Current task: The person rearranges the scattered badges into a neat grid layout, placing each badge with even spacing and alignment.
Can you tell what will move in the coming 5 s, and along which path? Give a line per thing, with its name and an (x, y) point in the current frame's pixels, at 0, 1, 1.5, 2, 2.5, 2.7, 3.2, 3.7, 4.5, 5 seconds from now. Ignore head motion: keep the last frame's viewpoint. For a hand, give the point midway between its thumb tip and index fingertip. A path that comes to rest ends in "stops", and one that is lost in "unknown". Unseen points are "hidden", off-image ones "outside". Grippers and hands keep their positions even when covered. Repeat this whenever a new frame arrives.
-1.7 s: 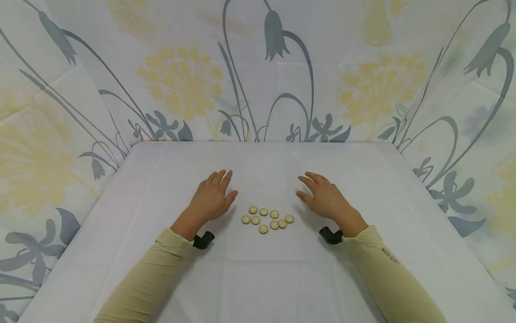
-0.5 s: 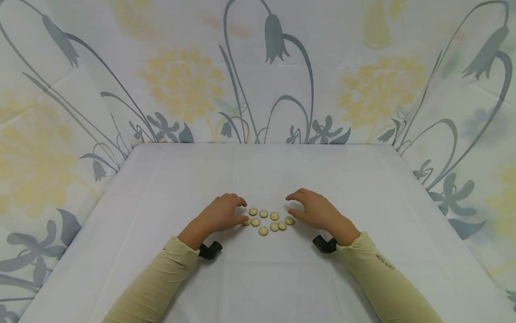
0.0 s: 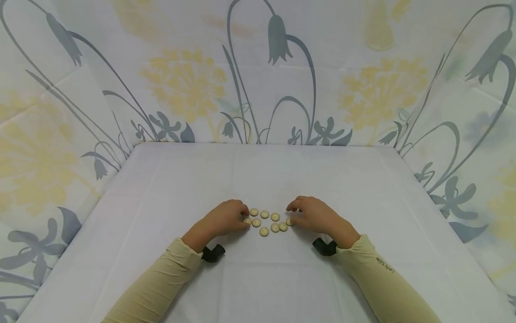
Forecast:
round cream badge: (289, 222) (289, 222) (288, 220) (292, 213) (299, 206) (301, 204) (308, 197) (316, 192) (329, 185) (332, 185)
right hand: (291, 216) (290, 223) (291, 221) (293, 212) (300, 206) (302, 204) (310, 198) (317, 192) (328, 185) (333, 183)

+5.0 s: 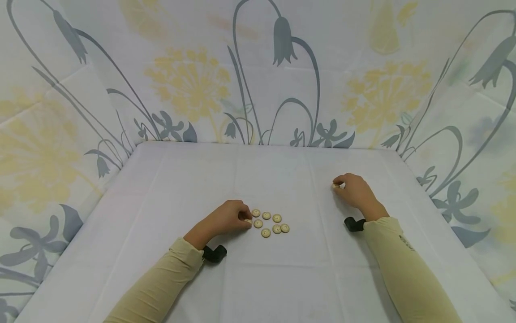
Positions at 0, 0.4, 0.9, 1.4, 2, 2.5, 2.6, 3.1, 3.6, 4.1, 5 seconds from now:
right hand: (335, 185) (338, 182) (342, 180) (343, 181) (343, 181) (342, 182) (342, 182) (333, 183) (322, 186) (314, 192) (301, 206)

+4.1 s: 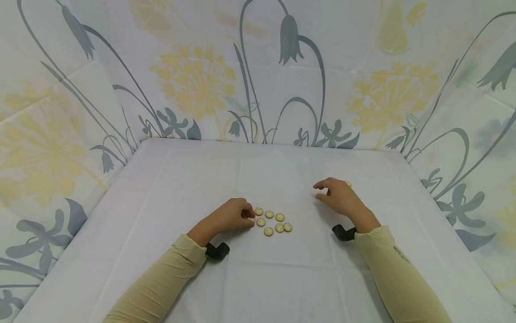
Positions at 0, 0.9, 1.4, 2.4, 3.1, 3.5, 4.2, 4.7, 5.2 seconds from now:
round cream badge: (287, 227) (287, 227) (287, 227) (287, 227) (287, 226) (287, 225) (294, 216) (297, 211) (302, 205)
right hand: (317, 192) (304, 205) (296, 214) (287, 226) (287, 227) (288, 226) (293, 217) (298, 211) (303, 205)

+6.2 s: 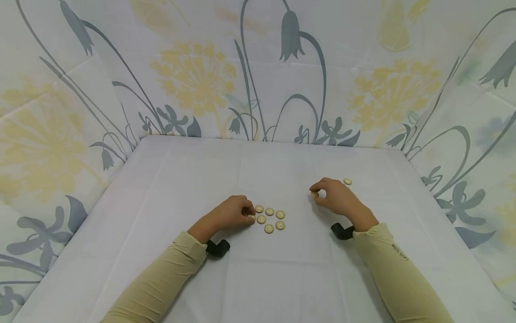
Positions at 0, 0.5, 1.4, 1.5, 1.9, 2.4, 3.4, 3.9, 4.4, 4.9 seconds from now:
round cream badge: (314, 195) (319, 192) (327, 186) (328, 185) (331, 184) (334, 183) (337, 181) stops
right hand: (314, 194) (318, 191) (327, 185) (328, 184) (331, 183) (334, 181) stops

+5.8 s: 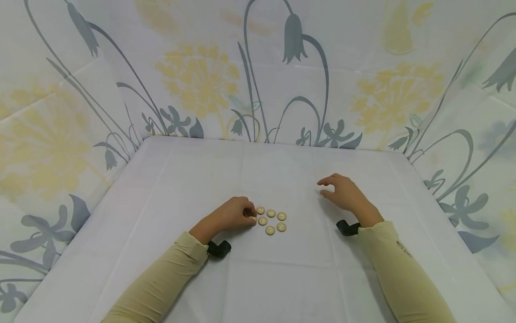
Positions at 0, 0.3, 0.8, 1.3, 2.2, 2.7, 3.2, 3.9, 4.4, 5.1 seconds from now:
round cream badge: (281, 216) (281, 216) (281, 216) (281, 216) (281, 216) (281, 216) (281, 216) (281, 216) (284, 214) (292, 206)
right hand: (321, 187) (316, 190) (309, 196) (299, 202) (289, 211) (285, 214) (283, 216) (282, 217) (285, 215) (294, 206)

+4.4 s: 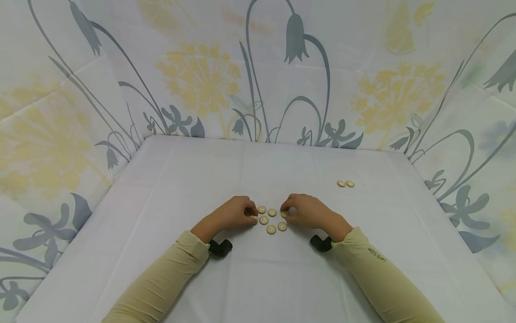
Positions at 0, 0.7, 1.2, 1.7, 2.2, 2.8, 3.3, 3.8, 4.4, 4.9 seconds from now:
round cream badge: (285, 214) (293, 205) (301, 199) (307, 196) (312, 193) (318, 189) (323, 187) (326, 186) (330, 185) (332, 185)
right hand: (286, 215) (295, 206) (302, 199) (308, 196) (313, 192) (318, 188) (323, 186) (326, 185) (330, 183) (332, 182)

